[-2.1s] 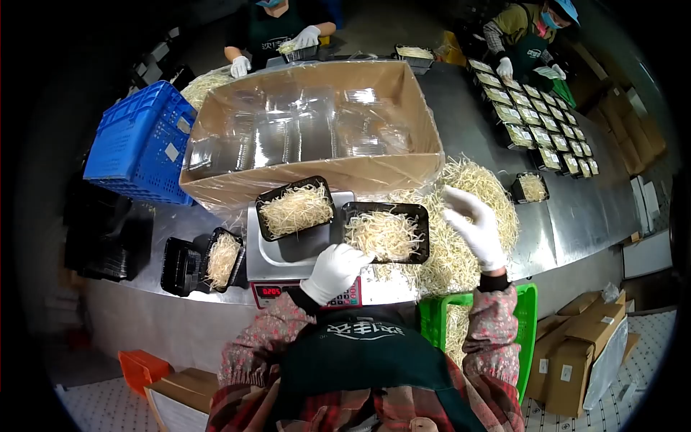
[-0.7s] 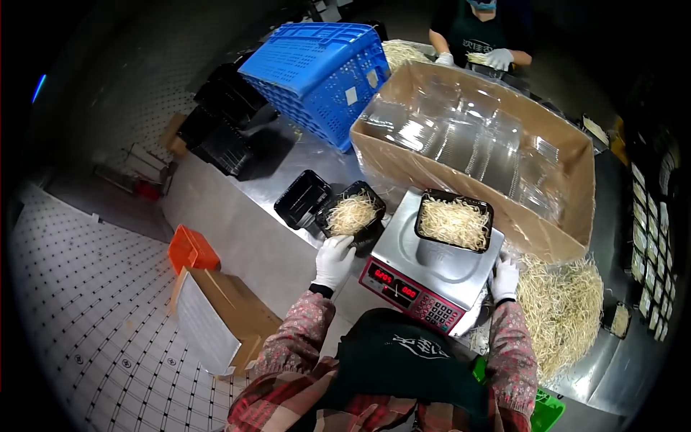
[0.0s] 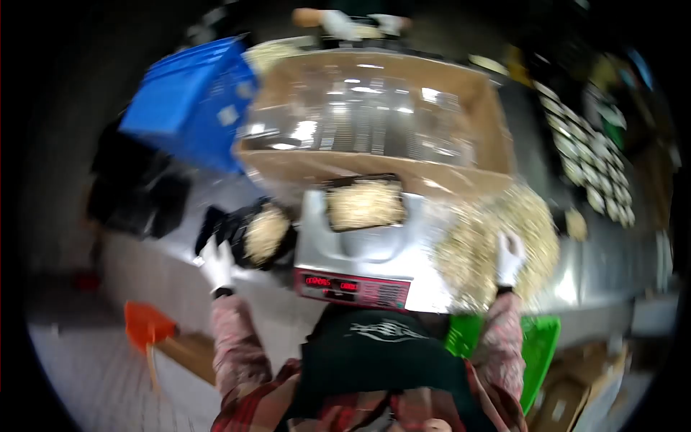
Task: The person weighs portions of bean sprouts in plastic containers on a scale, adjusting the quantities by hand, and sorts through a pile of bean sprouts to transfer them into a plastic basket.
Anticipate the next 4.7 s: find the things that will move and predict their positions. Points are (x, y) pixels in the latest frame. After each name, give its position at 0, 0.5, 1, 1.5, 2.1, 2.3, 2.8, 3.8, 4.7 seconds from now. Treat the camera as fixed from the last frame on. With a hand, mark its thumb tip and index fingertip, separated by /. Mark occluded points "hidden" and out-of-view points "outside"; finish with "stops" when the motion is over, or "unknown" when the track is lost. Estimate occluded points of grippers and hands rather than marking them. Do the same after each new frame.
empty black plastic tray: (214, 232) (202, 222) (251, 229) stops
pile of loose bean sprouts: (496, 246) (496, 246) (496, 246) (506, 248) (511, 242) (512, 242) (513, 246) (508, 245) (499, 242)
left hand: (223, 242)/(213, 236) (213, 243)/(207, 240) (269, 231)/(253, 214) (478, 276)/(499, 264) (539, 220)/(522, 204) (525, 220)/(511, 209) (501, 230)/(508, 209) (485, 252)/(495, 237) (483, 251)/(490, 239)
right hand: (501, 236)/(505, 232) (503, 245)/(508, 235) (561, 288)/(564, 284) (533, 276)/(553, 270) (529, 235)/(546, 223) (512, 245)/(523, 228) (535, 271)/(536, 262) (517, 264)/(522, 251) (524, 245)/(533, 236)

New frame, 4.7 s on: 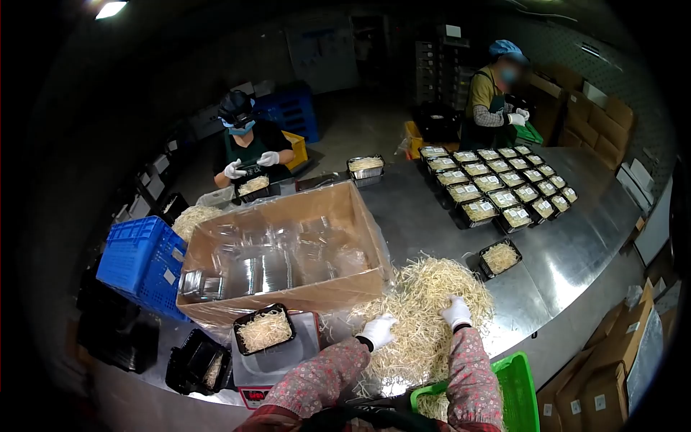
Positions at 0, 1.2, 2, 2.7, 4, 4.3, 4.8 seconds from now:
left hand: (393, 336)/(397, 323) (398, 344)/(398, 310) (391, 351)/(401, 322) (387, 315)/(384, 299) (372, 350)/(374, 310) (369, 352)/(380, 334) (373, 339)/(375, 322)
right hand: (440, 310)/(449, 297) (445, 322)/(457, 308) (407, 352)/(415, 320) (428, 313)/(427, 300) (417, 324)/(437, 307) (382, 359)/(387, 333) (413, 339)/(416, 318)

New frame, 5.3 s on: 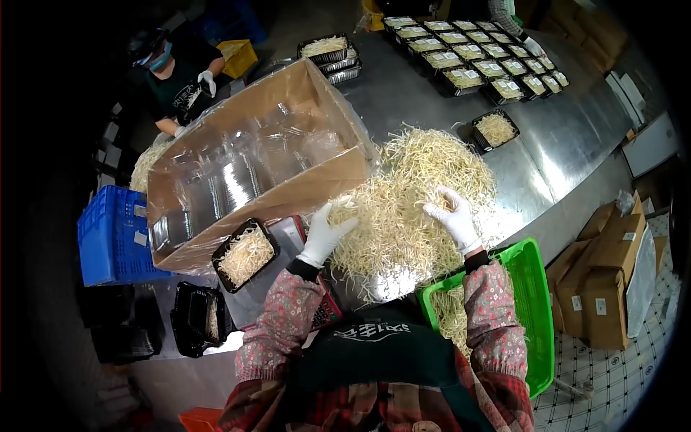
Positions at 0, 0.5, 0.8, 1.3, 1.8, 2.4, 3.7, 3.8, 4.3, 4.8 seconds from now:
pile of loose bean sprouts: (409, 207) (408, 209) (408, 208) (412, 205) (414, 203) (414, 202) (409, 209) (409, 208) (407, 211) (392, 217)
left hand: (356, 217)/(348, 203) (355, 235)/(339, 210) (350, 232)/(334, 220) (359, 252)/(360, 240) (357, 206)/(348, 191) (364, 274)/(365, 227) (366, 249)/(357, 227) (376, 246)/(369, 223) (360, 277)/(362, 257) (268, 317)/(272, 304)
right hand: (426, 206)/(434, 188) (426, 222)/(429, 198) (438, 209)/(445, 195) (355, 253)/(354, 234) (365, 187)/(368, 174) (380, 268)/(370, 231) (418, 209)/(437, 186) (397, 224)/(416, 196) (386, 235)/(392, 208) (412, 203)/(409, 199)

